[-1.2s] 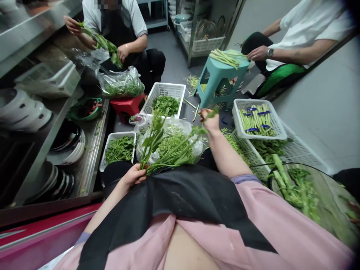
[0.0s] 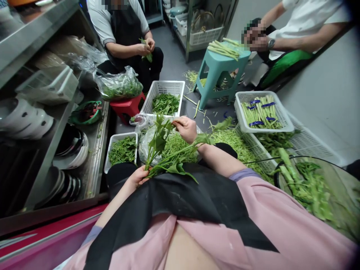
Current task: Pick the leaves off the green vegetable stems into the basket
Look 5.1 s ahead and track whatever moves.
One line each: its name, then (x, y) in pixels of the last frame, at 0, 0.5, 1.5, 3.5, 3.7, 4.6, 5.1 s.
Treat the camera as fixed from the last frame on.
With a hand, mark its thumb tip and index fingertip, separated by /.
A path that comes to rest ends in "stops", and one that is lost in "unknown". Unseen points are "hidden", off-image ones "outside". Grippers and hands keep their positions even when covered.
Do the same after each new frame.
bunch of leafy green stems: (159, 144) (158, 142) (169, 134) (155, 135) (156, 136) stops
right hand: (173, 120)/(172, 122) (186, 133)/(186, 135) (166, 145)/(161, 143) unknown

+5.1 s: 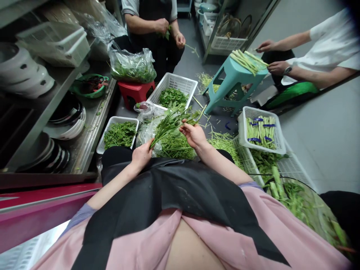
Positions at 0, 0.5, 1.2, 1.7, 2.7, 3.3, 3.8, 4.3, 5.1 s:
bunch of leafy green stems: (169, 125) (163, 130) (168, 131) (167, 129) (164, 133) (159, 133) (167, 136) stops
left hand: (153, 146)/(153, 139) (151, 148)/(151, 147) (155, 153)/(156, 151) (156, 151)/(154, 152) (152, 155)/(154, 153) (145, 154)/(146, 151) (146, 155)/(149, 149) (149, 155)/(149, 154) (149, 154)/(148, 155)
right hand: (183, 123)/(186, 122) (213, 111)/(216, 113) (185, 118)/(185, 116) (177, 126)/(179, 121) (210, 118)/(209, 118) (195, 125)/(193, 122) (184, 122)/(180, 117) (199, 104)/(197, 108) (214, 100)/(215, 111)

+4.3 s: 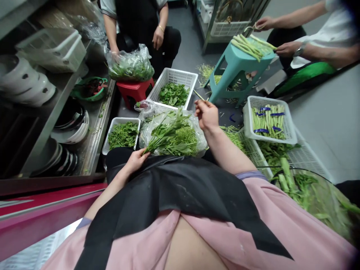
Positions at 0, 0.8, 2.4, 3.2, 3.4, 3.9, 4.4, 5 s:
bunch of leafy green stems: (166, 133) (166, 132) (159, 126) (157, 125) (167, 125) (166, 123) (169, 123) (173, 126)
left hand: (150, 154)/(151, 153) (150, 153)/(149, 154) (152, 148)/(152, 146) (150, 145)/(149, 145) (155, 148)/(153, 146) (157, 148)/(155, 146) (163, 146)/(159, 144) (166, 146)/(163, 146)
right hand: (197, 99)/(195, 103) (213, 93)/(215, 104) (192, 126)/(192, 127) (198, 120)/(194, 119) (208, 111)/(203, 112) (184, 133)/(185, 132) (199, 112)/(198, 119) (176, 143)/(174, 140)

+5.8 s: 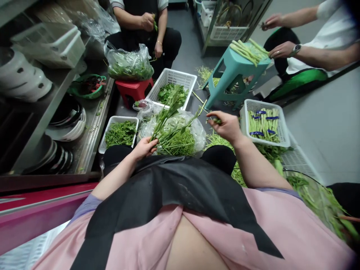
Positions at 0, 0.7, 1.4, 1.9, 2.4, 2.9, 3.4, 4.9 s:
bunch of leafy green stems: (168, 122) (171, 126) (170, 125) (170, 125) (155, 123) (157, 116) (154, 117) (175, 123)
left hand: (160, 139)/(158, 143) (161, 145)/(160, 144) (162, 142)/(160, 142) (165, 142)/(162, 143) (154, 139)/(150, 140) (152, 141)/(149, 140) (152, 137)/(151, 140) (174, 136)/(168, 140)
right hand: (208, 121)/(206, 118) (187, 137)/(189, 137) (190, 125)/(191, 129) (176, 145)/(177, 144) (212, 116)/(211, 119) (187, 131)/(180, 129) (198, 113)/(193, 116) (169, 147)/(168, 145)

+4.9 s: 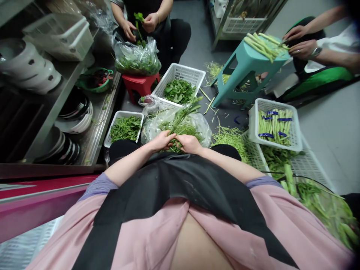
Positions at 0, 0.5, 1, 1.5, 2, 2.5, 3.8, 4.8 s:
bunch of leafy green stems: (180, 120) (183, 117) (190, 121) (186, 124) (182, 127) (189, 126) (181, 128) (186, 124)
left hand: (178, 134)/(173, 137) (175, 129)/(174, 132) (174, 136)/(173, 132) (174, 136)/(168, 136) (174, 135)/(170, 134) (175, 133)/(170, 135) (179, 132)/(174, 134) (174, 128)/(173, 134)
right hand: (173, 144)/(172, 142) (226, 120)/(226, 120) (205, 124)/(199, 123) (227, 116)/(223, 113) (187, 132)/(186, 134) (221, 113)/(216, 117) (188, 130)/(186, 130) (201, 125)/(201, 123)

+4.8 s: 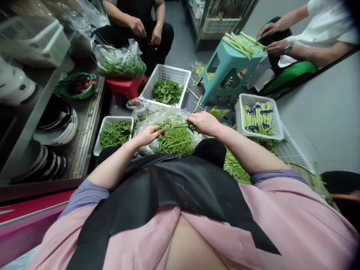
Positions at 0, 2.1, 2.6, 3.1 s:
bunch of leafy green stems: (174, 126) (102, 122) hidden hidden
left hand: (163, 131)/(163, 137) (113, 124)/(104, 121) unknown
right hand: (190, 125)/(189, 124) (171, 108)/(172, 105) unknown

